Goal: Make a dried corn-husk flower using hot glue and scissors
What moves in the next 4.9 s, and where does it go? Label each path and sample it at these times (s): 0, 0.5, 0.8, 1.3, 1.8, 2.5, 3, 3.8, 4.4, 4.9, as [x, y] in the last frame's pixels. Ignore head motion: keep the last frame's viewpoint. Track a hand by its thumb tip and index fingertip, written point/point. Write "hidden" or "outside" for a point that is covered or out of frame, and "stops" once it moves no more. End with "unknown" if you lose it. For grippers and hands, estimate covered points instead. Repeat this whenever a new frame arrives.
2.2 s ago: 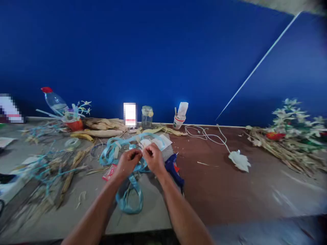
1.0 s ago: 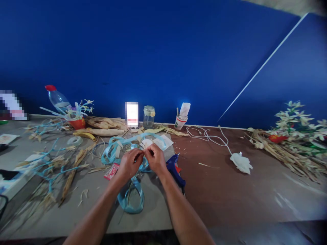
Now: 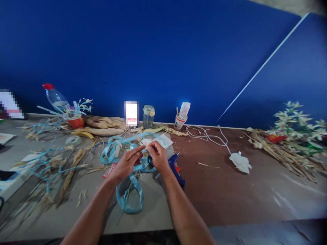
small pale corn-husk flower: [146, 147] [143, 152] [143, 152] [142, 152] hidden hidden hidden [122, 136] [137, 143] [138, 144]
left hand: [141, 152]/[147, 149] [142, 156]/[145, 154] [144, 157]/[144, 157] [143, 156]/[145, 157] [121, 141]/[121, 140] [98, 139]/[98, 139] [101, 140]/[101, 140] [117, 141]/[118, 141] [137, 151]/[138, 147] [138, 151]/[138, 149]
right hand: [149, 147]/[148, 149] [146, 149]/[147, 151] [144, 151]/[145, 153] [145, 151]/[144, 153] [147, 149]/[147, 151] [117, 148]/[114, 149] [123, 142]/[122, 143] [124, 134]/[124, 134] [138, 142]/[137, 142] [141, 143]/[139, 143]

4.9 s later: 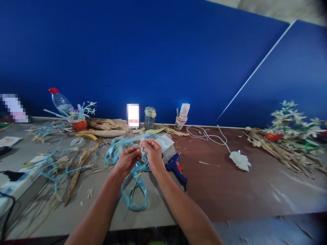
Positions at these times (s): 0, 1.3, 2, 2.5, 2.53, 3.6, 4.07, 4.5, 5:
small pale corn-husk flower: [142, 144] [143, 144] [144, 152] [143, 152] [143, 152] [142, 149] stops
left hand: [141, 151]/[142, 148] [138, 147]/[138, 142] [141, 156]/[144, 149] [140, 155]/[142, 153] [140, 155]/[142, 153] [142, 150]/[142, 148] [142, 150]/[143, 149] stops
right hand: [144, 142]/[142, 143] [148, 148]/[146, 149] [150, 153]/[151, 153] [150, 154]/[150, 156] [150, 154]/[150, 156] [145, 148]/[142, 150] stops

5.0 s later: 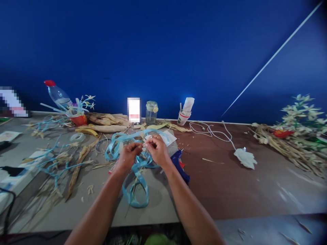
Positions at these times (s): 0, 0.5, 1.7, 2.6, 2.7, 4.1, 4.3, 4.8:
blue hot glue gun: [178, 163] [178, 163] [178, 163] [178, 163] [178, 163] [182, 142] [164, 143] [150, 153]
small pale corn-husk flower: [145, 144] [145, 144] [144, 142] [137, 138] stops
left hand: [143, 147]/[144, 148] [145, 147]/[146, 147] [141, 145]/[141, 147] [135, 142]/[132, 142] stops
right hand: [147, 144]/[145, 145] [148, 144]/[146, 146] [150, 141]/[150, 138] [150, 149]/[149, 146] [155, 151]/[155, 148] [181, 150]/[174, 144] [158, 154]/[155, 149] [147, 161]/[148, 157]

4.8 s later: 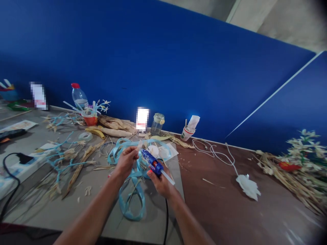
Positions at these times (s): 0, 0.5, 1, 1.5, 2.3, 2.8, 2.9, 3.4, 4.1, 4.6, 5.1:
blue hot glue gun: [152, 163] [151, 164] [152, 164] [153, 165] [154, 164] [157, 163] [158, 162] [156, 163] [159, 162] [172, 172] [174, 174]
right hand: [149, 171]/[150, 167] [147, 171]/[150, 169] [148, 174]/[152, 172] [150, 172]/[153, 172] [151, 172]/[154, 172] [152, 171]/[155, 169] [153, 170]/[155, 169] [152, 172]/[154, 170] [156, 170]/[158, 166] [174, 180]/[174, 173] [165, 163]/[161, 160]

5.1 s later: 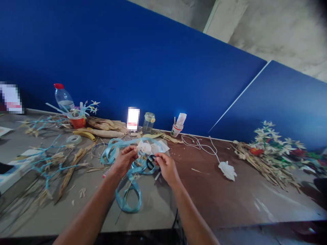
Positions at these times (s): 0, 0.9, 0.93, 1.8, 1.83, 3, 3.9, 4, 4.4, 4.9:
small pale corn-husk flower: [141, 145] [145, 149] [145, 149] [146, 151] [146, 151] [145, 149] stops
left hand: [138, 150]/[137, 151] [144, 155]/[143, 154] [144, 155]/[143, 154] [143, 159]/[141, 160] [143, 159]/[142, 160] [144, 153]/[142, 157] [147, 155]/[146, 158] [146, 155]/[146, 157] [145, 154]/[146, 151] [144, 153]/[145, 151]
right hand: [158, 157]/[154, 155] [145, 153]/[145, 155] [145, 153]/[145, 154] [144, 157]/[144, 159] [144, 157]/[145, 159] [144, 154]/[145, 157] [146, 152]/[146, 154] stops

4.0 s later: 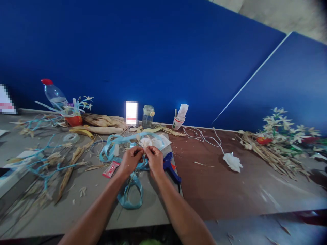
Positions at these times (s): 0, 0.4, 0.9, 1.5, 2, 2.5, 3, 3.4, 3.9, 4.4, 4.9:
left hand: [145, 151]/[145, 153] [144, 150]/[145, 147] [142, 149]/[143, 147] [143, 151]/[146, 148] [142, 151]/[146, 149] [143, 150]/[144, 148] [143, 151]/[145, 148] [142, 151]/[145, 150] [143, 154]/[141, 145] stops

